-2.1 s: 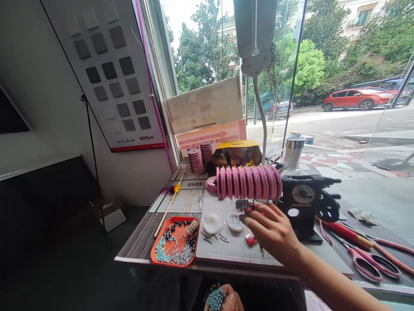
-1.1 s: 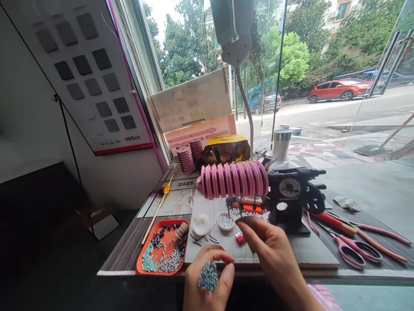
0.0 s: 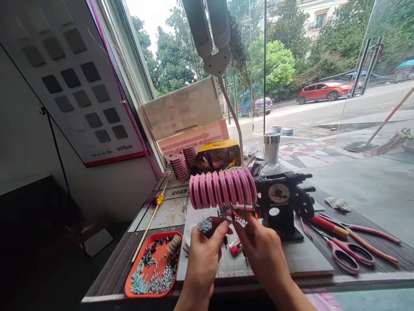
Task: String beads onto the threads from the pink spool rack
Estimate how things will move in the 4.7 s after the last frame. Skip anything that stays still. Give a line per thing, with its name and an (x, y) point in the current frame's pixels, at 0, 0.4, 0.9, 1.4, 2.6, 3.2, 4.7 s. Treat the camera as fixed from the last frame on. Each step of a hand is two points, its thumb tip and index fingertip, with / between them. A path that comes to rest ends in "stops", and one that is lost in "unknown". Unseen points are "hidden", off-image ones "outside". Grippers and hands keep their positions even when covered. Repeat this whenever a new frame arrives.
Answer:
bundle of blue-tipped bead pins: (204, 226) (212, 226) (211, 223) (212, 222) (214, 223) (213, 223) (218, 222)
left hand: (228, 220)/(228, 225) (233, 222)/(229, 215) (237, 218)/(233, 214) (239, 217)/(237, 217) (240, 222)/(234, 218) (241, 222)/(236, 222) (238, 216)/(230, 214)
right hand: (234, 222)/(232, 215) (234, 225)/(225, 225) (236, 229)/(225, 227) (236, 231)/(225, 227) (237, 232)/(224, 222) (238, 235)/(229, 231) (238, 230)/(227, 214)

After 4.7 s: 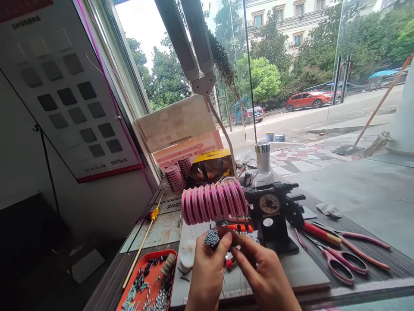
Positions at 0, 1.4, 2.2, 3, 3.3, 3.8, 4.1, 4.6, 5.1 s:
bundle of blue-tipped bead pins: (212, 239) (206, 235) (210, 238) (207, 243) (220, 234) (221, 228) (221, 228) (225, 229) (223, 233)
left hand: (231, 232)/(224, 230) (223, 223)/(219, 226) (235, 231)/(231, 234) (226, 231)/(220, 229) (241, 222)/(237, 225) (246, 221)/(241, 229) (242, 218)/(235, 223) (245, 222)/(239, 227) (243, 224)/(238, 225)
right hand: (232, 247)/(221, 230) (230, 249)/(228, 256) (237, 230)/(237, 229) (245, 243)/(240, 255) (240, 240)/(241, 260) (241, 242)/(240, 259) (242, 242)/(245, 263) (242, 241)/(237, 256) (247, 230)/(244, 225)

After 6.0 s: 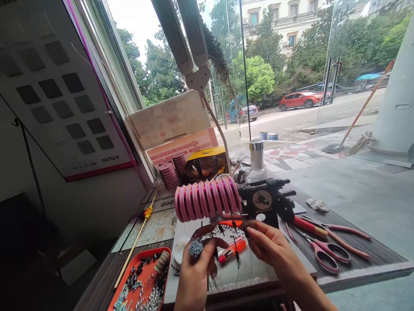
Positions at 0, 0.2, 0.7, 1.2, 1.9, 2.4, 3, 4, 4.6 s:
bundle of blue-tipped bead pins: (195, 250) (196, 252) (196, 254) (195, 238) (198, 236) (200, 237) (196, 251) (204, 260) (202, 260)
left hand: (215, 237)/(210, 229) (215, 240)/(213, 236) (216, 245)/(209, 240) (218, 228)/(213, 232) (216, 224)/(212, 233) (217, 228)/(211, 232) (219, 239)/(215, 240) (216, 238)/(222, 248) (217, 238)/(223, 243)
right hand: (244, 228)/(238, 233) (245, 230)/(239, 227) (217, 252)/(210, 248) (216, 253)/(215, 263) (218, 256)/(222, 268) (219, 255)/(221, 267) (221, 255)/(221, 267) (209, 232)/(218, 243) (208, 227)/(218, 241)

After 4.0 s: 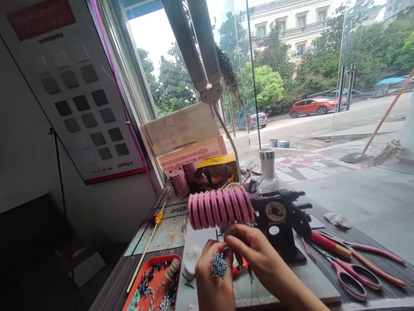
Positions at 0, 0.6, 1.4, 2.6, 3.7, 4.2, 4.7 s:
bundle of blue-tipped bead pins: (218, 266) (216, 266) (210, 251) (212, 260) (204, 276) (201, 309) outside
left hand: (230, 246)/(235, 256) (231, 245)/(237, 251) (231, 239)/(229, 245) (230, 246)/(227, 248) (227, 269)/(228, 265) unknown
right hand: (223, 239)/(232, 250) (223, 234)/(231, 248) (227, 234)/(228, 243) (227, 231)/(232, 242) (236, 257)/(227, 250) unknown

